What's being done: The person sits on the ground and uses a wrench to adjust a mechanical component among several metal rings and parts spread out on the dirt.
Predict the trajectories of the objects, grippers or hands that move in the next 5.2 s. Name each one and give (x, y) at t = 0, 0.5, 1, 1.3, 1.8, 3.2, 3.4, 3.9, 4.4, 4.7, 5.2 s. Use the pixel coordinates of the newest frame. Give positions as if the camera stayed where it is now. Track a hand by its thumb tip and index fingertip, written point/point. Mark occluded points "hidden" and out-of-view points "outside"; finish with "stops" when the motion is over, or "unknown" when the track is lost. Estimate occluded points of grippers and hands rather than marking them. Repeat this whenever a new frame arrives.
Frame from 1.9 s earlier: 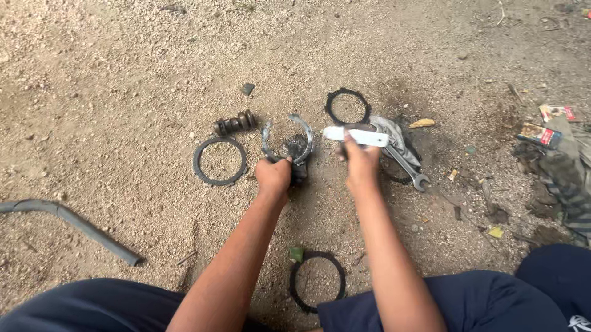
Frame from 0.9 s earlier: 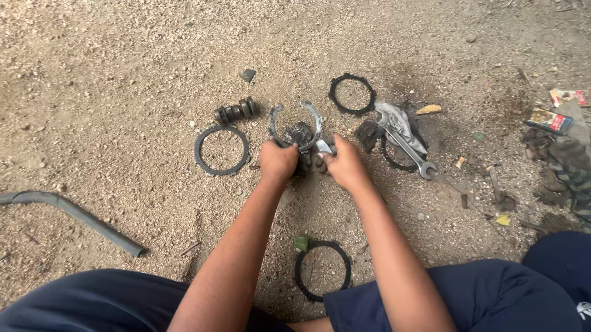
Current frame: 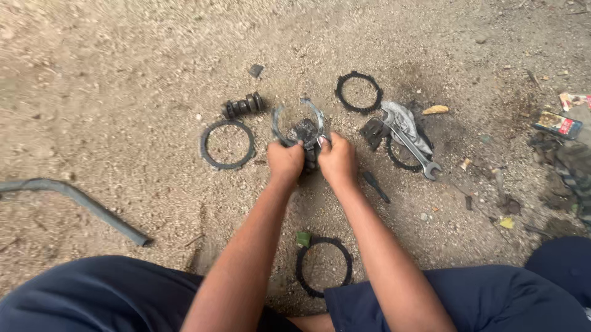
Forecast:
broken C-shaped metal ring: (298, 124) (295, 128) (296, 124) (300, 121) (309, 126) (328, 160) (332, 165) (332, 152) (327, 155) (325, 156) (320, 143)
flat silver metal strip: (323, 142) (316, 147) (355, 141) (348, 134) (338, 137) (371, 187) (363, 185) stops
crumpled grey rag: (404, 122) (404, 122) (404, 122) (404, 122) (404, 122) (404, 122) (404, 122) (404, 122) (404, 122) (426, 127) (436, 141)
left hand: (301, 142)/(295, 147) (301, 149)/(296, 153) (303, 145)/(299, 149) (303, 142)/(292, 143) (305, 139)/(278, 123) (294, 161)/(284, 134) (310, 183)/(322, 148) (305, 168)/(307, 155) (297, 163)/(299, 156) (309, 172)/(302, 166) (295, 165)/(305, 158)
right hand: (322, 139)/(327, 145) (318, 142)/(319, 145) (356, 133)/(351, 136) (345, 133)/(344, 127) (340, 129)/(334, 126) (370, 166)/(377, 145) (385, 167)/(394, 150) (425, 159)/(437, 145) (442, 179)/(451, 165) (437, 180)/(445, 167) (428, 169)/(436, 158)

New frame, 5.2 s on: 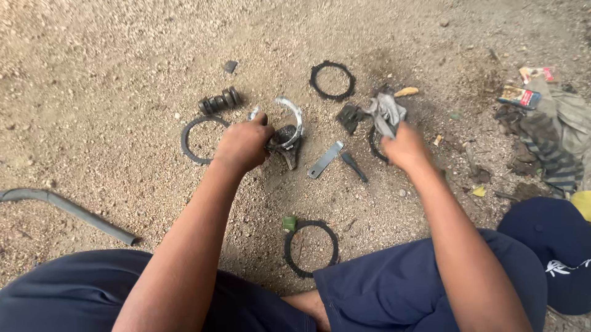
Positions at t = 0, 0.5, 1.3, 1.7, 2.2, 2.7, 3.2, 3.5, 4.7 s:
broken C-shaped metal ring: (279, 124) (277, 120) (266, 125) (265, 119) (266, 117) (267, 122) (269, 112) (269, 115) (271, 119)
silver open-end wrench: (383, 124) (332, 146) (330, 124) (327, 128) (350, 129) (313, 140) (311, 139) (310, 149) (322, 137)
left hand: (257, 146)/(267, 139) (259, 139)/(270, 135) (278, 149)/(267, 151) (272, 148)/(262, 149) (270, 143)/(260, 148) (269, 148)/(264, 147) (271, 141)/(266, 139) stops
right hand: (384, 141)/(392, 131) (341, 154)/(346, 147) (342, 144)/(337, 146) (340, 140)/(343, 146) (324, 148)/(322, 152) (331, 147)/(326, 152) (341, 147)/(338, 146) (333, 149)/(328, 151) (334, 145)/(330, 151)

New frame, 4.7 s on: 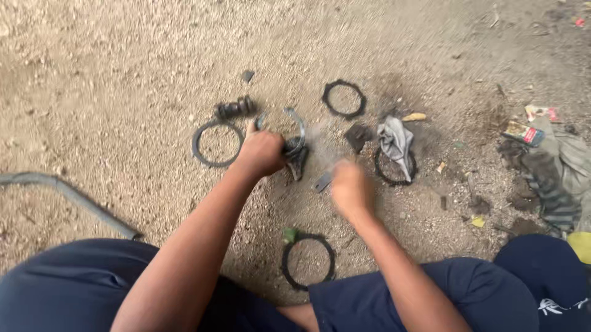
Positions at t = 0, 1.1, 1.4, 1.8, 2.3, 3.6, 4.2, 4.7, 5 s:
silver open-end wrench: (328, 152) (311, 156) (325, 148) (315, 160) (324, 143) (348, 126) (327, 148) (323, 158) (332, 144)
left hand: (283, 153)/(278, 156) (279, 158)/(272, 162) (271, 152)/(271, 153) (276, 153)/(271, 154) (274, 151)/(270, 157) (277, 148)/(274, 152) stops
right hand: (341, 163)/(336, 168) (321, 176)/(320, 181) (333, 166)/(331, 170) (331, 172)/(330, 182) (333, 163)/(334, 169) (349, 151)/(344, 158) (336, 166)/(335, 168) (335, 166)/(338, 170) (335, 162)/(333, 167)

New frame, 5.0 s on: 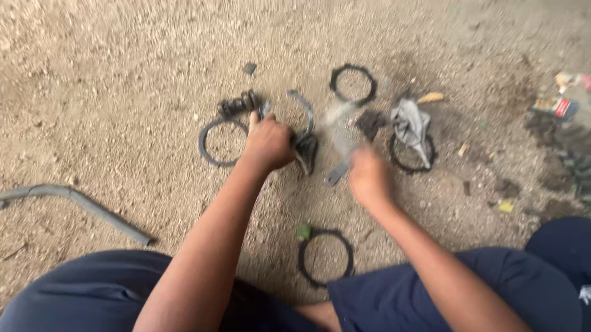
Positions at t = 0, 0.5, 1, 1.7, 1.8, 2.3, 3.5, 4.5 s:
silver open-end wrench: (344, 136) (347, 128) (327, 148) (327, 140) (357, 120) (330, 132) (335, 137) (318, 139)
right hand: (348, 156)/(346, 161) (351, 153)/(347, 160) (344, 154)/(345, 162) (344, 156)/(346, 166) (351, 152)/(348, 154) (352, 151)/(352, 154) (349, 149)/(350, 153) (331, 155)/(328, 147)

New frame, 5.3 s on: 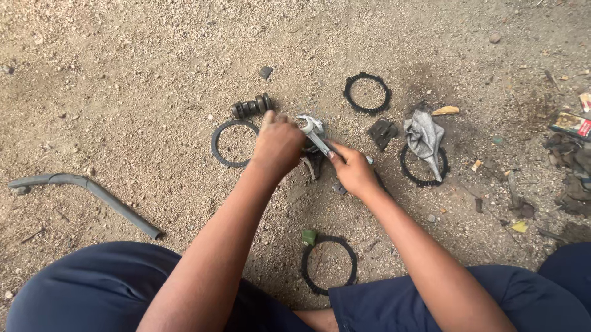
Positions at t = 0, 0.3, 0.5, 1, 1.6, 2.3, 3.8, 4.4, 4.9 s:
broken C-shaped metal ring: (299, 132) (299, 132) (301, 131) (306, 115) (304, 112) (304, 113) (311, 125) stops
silver open-end wrench: (319, 143) (316, 144) (318, 145) (357, 146) (333, 147) (354, 120) (354, 144) (352, 144) (381, 130)
left hand: (296, 150)/(290, 144) (286, 132)/(269, 134) (291, 145)/(288, 147) (289, 126)/(284, 130) (289, 123)/(280, 119) (288, 126)/(281, 126) (291, 135)/(285, 135) stops
right hand: (331, 156)/(326, 141) (331, 159)/(323, 143) (331, 158)/(324, 142) (363, 157)/(362, 156) (351, 165)/(352, 164) (358, 139)/(359, 140) (359, 173)/(360, 167) (363, 162)/(362, 161) (361, 163)/(363, 155)

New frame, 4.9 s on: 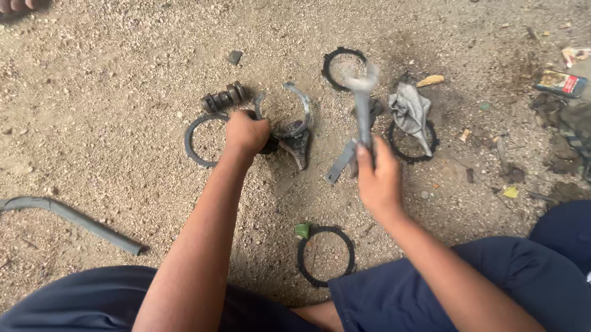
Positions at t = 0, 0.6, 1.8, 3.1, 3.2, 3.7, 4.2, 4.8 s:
broken C-shaped metal ring: (284, 111) (282, 116) (283, 110) (291, 117) (293, 115) (292, 115) (292, 119) (289, 122)
silver open-end wrench: (363, 115) (334, 126) (323, 144) (375, 114) stops
dark tapered chisel: hidden hidden hidden (370, 163) (370, 163) (370, 141) (343, 142) (309, 143)
right hand: (345, 153)/(346, 144) (345, 159)/(342, 165) (336, 160)/(332, 163) (369, 151)/(377, 137) (376, 146)/(388, 133) (362, 141)/(368, 135) (334, 145)/(332, 136) (307, 147)/(309, 138)

